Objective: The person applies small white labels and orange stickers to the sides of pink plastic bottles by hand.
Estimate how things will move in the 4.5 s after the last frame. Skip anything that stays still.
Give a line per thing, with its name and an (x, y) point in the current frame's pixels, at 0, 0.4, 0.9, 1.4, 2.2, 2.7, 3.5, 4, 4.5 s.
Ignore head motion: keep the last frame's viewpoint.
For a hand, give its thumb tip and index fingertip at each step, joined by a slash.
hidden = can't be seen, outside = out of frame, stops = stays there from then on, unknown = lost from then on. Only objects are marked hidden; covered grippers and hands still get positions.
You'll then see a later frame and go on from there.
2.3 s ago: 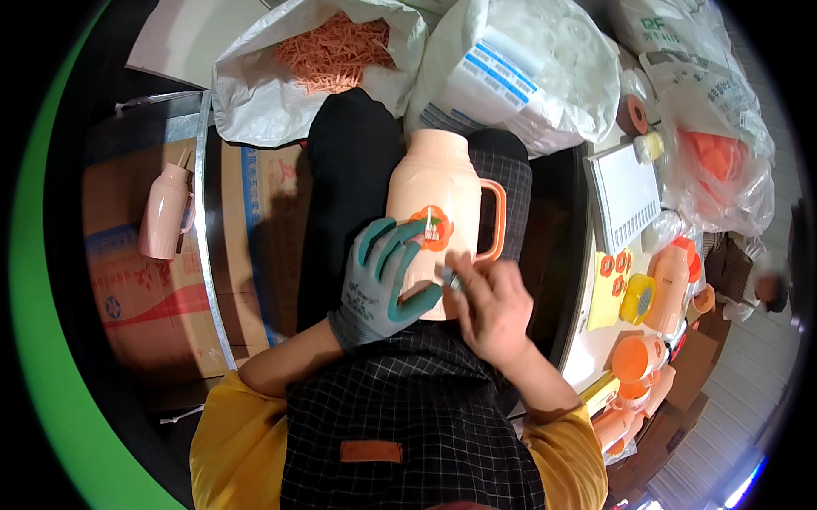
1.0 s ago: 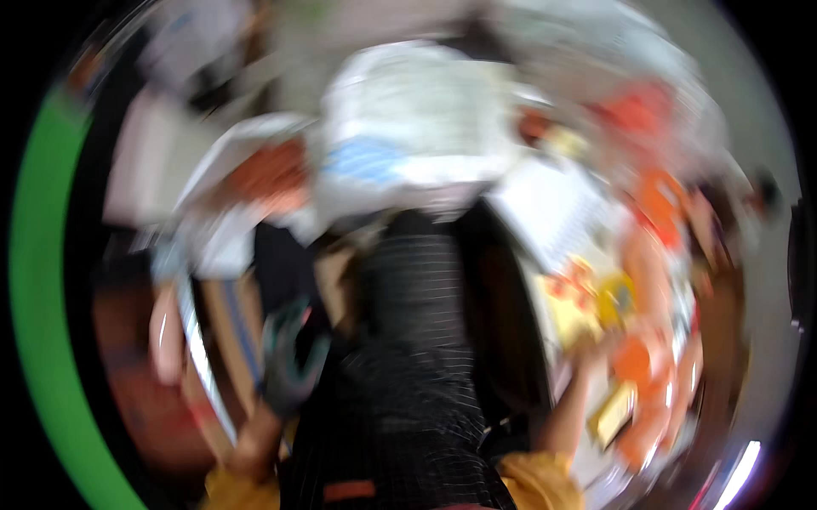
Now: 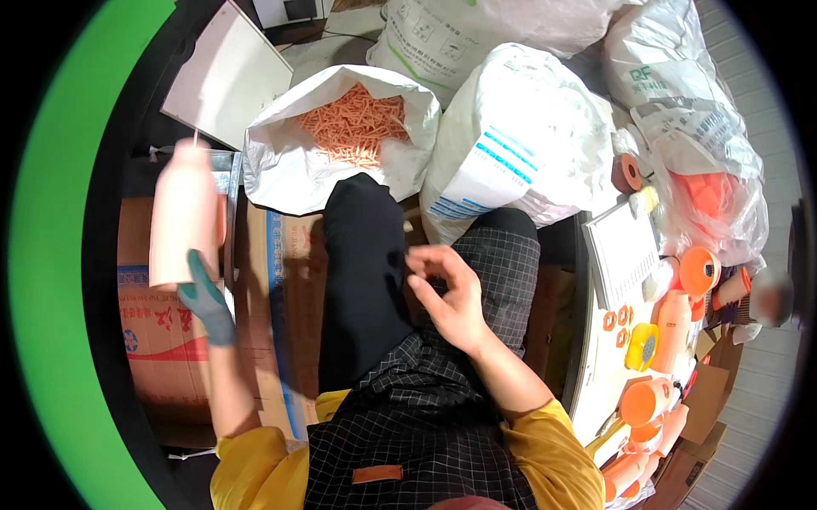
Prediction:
pink plastic bottle with handle: (185, 219) (471, 287) (418, 302) (370, 203) (451, 302) (441, 292) (429, 283) (436, 293) (432, 296)
translucent plastic ring: hidden hidden hidden hidden hidden (459, 295) (442, 290) (448, 306) hidden
left hand: (192, 264)/(197, 259) (355, 302)/(336, 263) (431, 353)/(432, 323) (407, 244)/(342, 194) (470, 341)/(465, 275) (457, 334)/(446, 312) (438, 312)/(434, 284) (434, 285)/(434, 274) (453, 195)/(453, 174)
right hand: (405, 283)/(413, 243) (518, 312)/(528, 241) (405, 331)/(440, 276) (369, 249)/(381, 180) (539, 138)/(538, 138) (481, 300)/(498, 264) (439, 340)/(452, 320) (442, 337)/(460, 322) (491, 229)/(519, 204)

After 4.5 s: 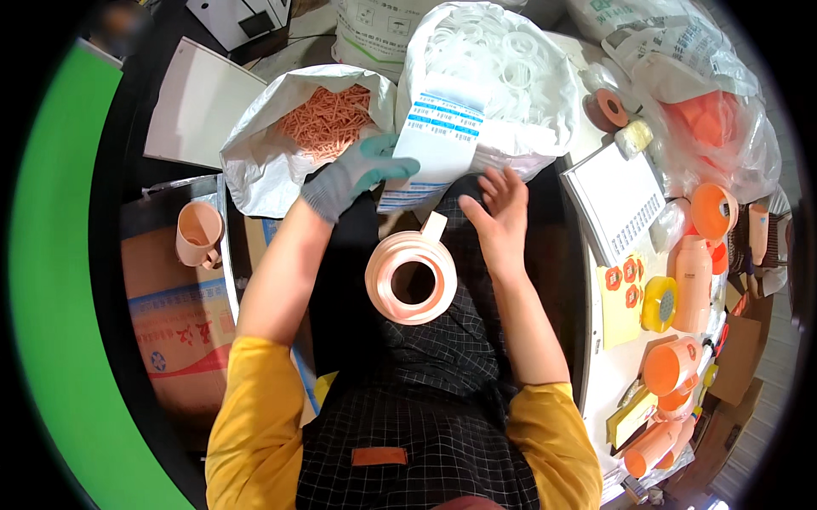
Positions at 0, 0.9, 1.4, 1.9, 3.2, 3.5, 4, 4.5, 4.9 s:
pink plastic bottle with handle: (411, 274) (411, 274) (411, 292) (412, 297) (377, 269) (391, 267) (388, 267) (403, 283) (396, 281)
small metal utility knife: (629, 393) (629, 393) (629, 393) (629, 393) (629, 393) (630, 391) (632, 388) (637, 390) (660, 260)
small blue and white label: hidden (382, 231) (362, 268) (352, 273) hidden hidden hidden hidden hidden
left hand: (414, 170)/(419, 149) (382, 248)/(374, 234) (347, 277)/(343, 264) (332, 280)/(331, 266) (390, 270)/(379, 217) (407, 263)/(408, 218) (411, 268)/(409, 231) (476, 233)/(496, 197) (585, 274)/(613, 239)
right hand: (460, 198)/(495, 168) (489, 261)/(482, 259) (431, 382)/(471, 297) (428, 372)/(467, 306) (608, 328)/(617, 324) (621, 390)/(628, 383) (624, 381)/(634, 382) (625, 384)/(638, 389) (647, 256)/(654, 249)

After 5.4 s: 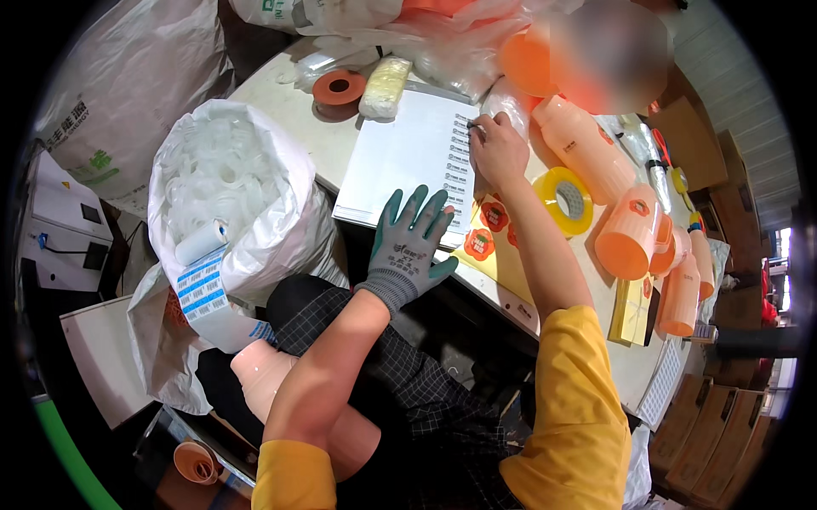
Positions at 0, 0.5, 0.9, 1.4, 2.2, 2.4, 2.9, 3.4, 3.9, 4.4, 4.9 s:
pink plastic bottle with handle: (306, 408) (306, 408) (297, 387) (316, 400) (318, 399) (292, 397) (280, 423) (281, 409) stops
small metal utility knife: (475, 126) (477, 133) (344, 365) (280, 440) (278, 457) (277, 461) (286, 478) (401, 385) (522, 264) (526, 253) (470, 321)
small black-lettered logo label: (462, 120) (409, 199) (346, 301) (275, 430) (282, 416) hidden hidden hidden hidden hidden hidden
orange flower-shaped sticker: (520, 232) (520, 232) (520, 232) (520, 232) (520, 232) (520, 232) (520, 232) (520, 232) (520, 232) (517, 231) (454, 270)
left hand: (450, 260)/(445, 207) (445, 257)/(439, 206) (357, 434)/(329, 418) (343, 445)/(328, 449) (348, 438)/(306, 424) (334, 438)/(296, 424) (213, 389)/(210, 375) (213, 376)/(178, 358) (495, 321)/(501, 264) (493, 315)/(501, 263) (474, 439)/(480, 393)
right hand: (472, 132)/(471, 126) (472, 142)/(464, 123) (376, 326)/(356, 309) (318, 410)/(291, 412) (339, 369)/(307, 361) (313, 414)/(283, 408) (289, 478)/(265, 453) (395, 360)/(394, 343) (515, 262)/(520, 256) (522, 251)/(522, 236) (475, 293)/(466, 277)

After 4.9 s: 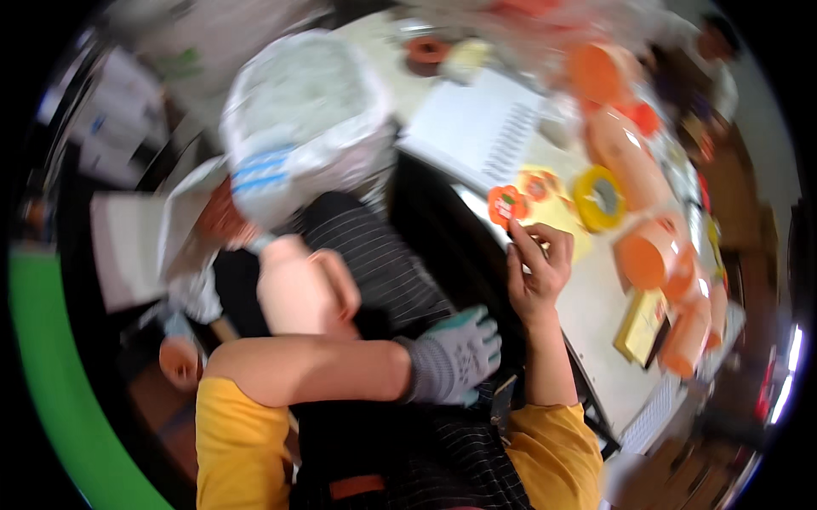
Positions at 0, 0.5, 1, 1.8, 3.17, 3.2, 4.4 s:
pink plastic bottle with handle: (304, 300) (310, 315) (334, 304) (322, 308) (649, 177) stops
pink plastic bottle with handle: (180, 360) (180, 360) (180, 360) (180, 360) (180, 360) (180, 360) (361, 320)
small metal utility knife: (514, 237) (335, 314) (363, 318) (405, 322) hidden hidden (559, 385)
orange flower-shaped sticker: (507, 205) (278, 322) (285, 325) (276, 319) hidden hidden hidden
left hand: (473, 392)/(490, 349) (369, 381)/(300, 344) (370, 372)/(316, 334) (313, 363)/(288, 336) (299, 350)/(256, 322) (283, 341)/(239, 317) (281, 298)/(276, 279)
right hand: (514, 244)/(513, 222) (337, 323)/(310, 315) (338, 323)/(310, 318) (376, 339)/(369, 300) (604, 278)/(622, 270) (612, 280)/(631, 274) (364, 401)/(408, 286)

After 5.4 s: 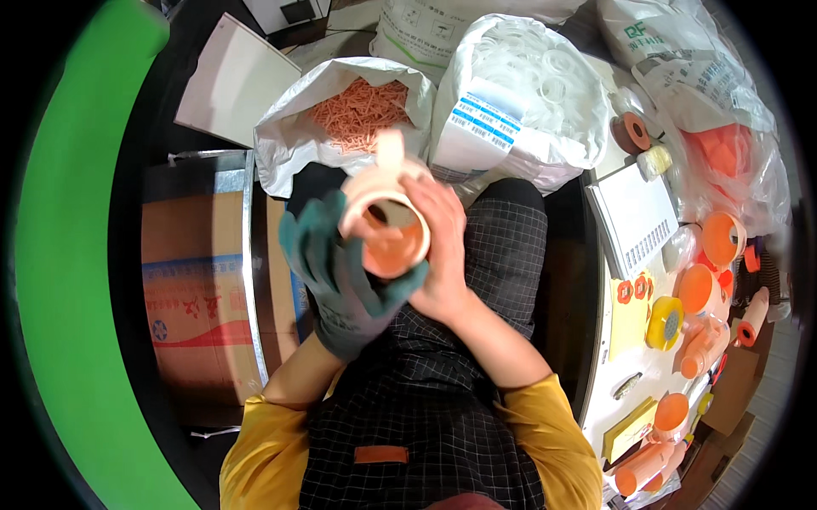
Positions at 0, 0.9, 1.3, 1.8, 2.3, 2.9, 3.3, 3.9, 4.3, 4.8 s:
pink plastic bottle with handle: (386, 217) (451, 264) (449, 253) (453, 256) (462, 275) (459, 276) (455, 265) (434, 238) (443, 255) (453, 286)
translucent plastic ring: hidden hidden hidden hidden hidden hidden (541, 173) (435, 248) (444, 271) hidden
left hand: (423, 259)/(363, 218) (464, 321)/(455, 257) (453, 287)/(460, 270) (478, 323)/(465, 264) (475, 321)/(467, 265) (470, 321)/(465, 261) (463, 301)/(449, 233) (443, 279)/(428, 245) (433, 260)/(427, 242) (461, 276)/(466, 237)
right hand: (386, 246)/(411, 187) (520, 69)/(538, 44) (517, 68)/(522, 42) (553, 81)/(547, 62) (562, 138)/(560, 108) (570, 130)/(560, 122) (533, 181)/(536, 168) (433, 303)/(445, 268) (433, 303)/(458, 287) (458, 338)/(470, 326)

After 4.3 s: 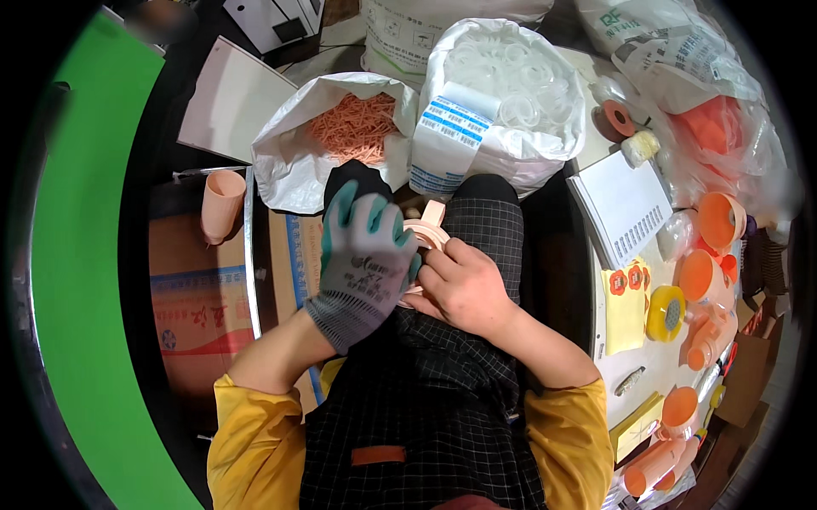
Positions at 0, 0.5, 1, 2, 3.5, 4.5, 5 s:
pink plastic bottle with handle: (421, 252) (433, 282) (423, 294) (441, 296) (429, 274) (454, 265) (454, 265)
small metal utility knife: (629, 380) (629, 380) (629, 380) (629, 380) (629, 380) (645, 367) (662, 229)
small blue and white label: hidden hidden hidden (486, 317) (377, 210) hidden hidden
left hand: (408, 256)/(401, 239) (432, 268)/(434, 230) (424, 186)/(423, 160) (460, 313)/(462, 301) (365, 285)/(359, 256) (515, 294)/(543, 257) (589, 287)/(617, 252)
right hand: (411, 298)/(433, 280) (439, 332)/(449, 318) (463, 213)/(469, 189) (482, 358)/(484, 322) (481, 343)/(506, 253) (631, 368)/(649, 360) (654, 231)/(656, 230)

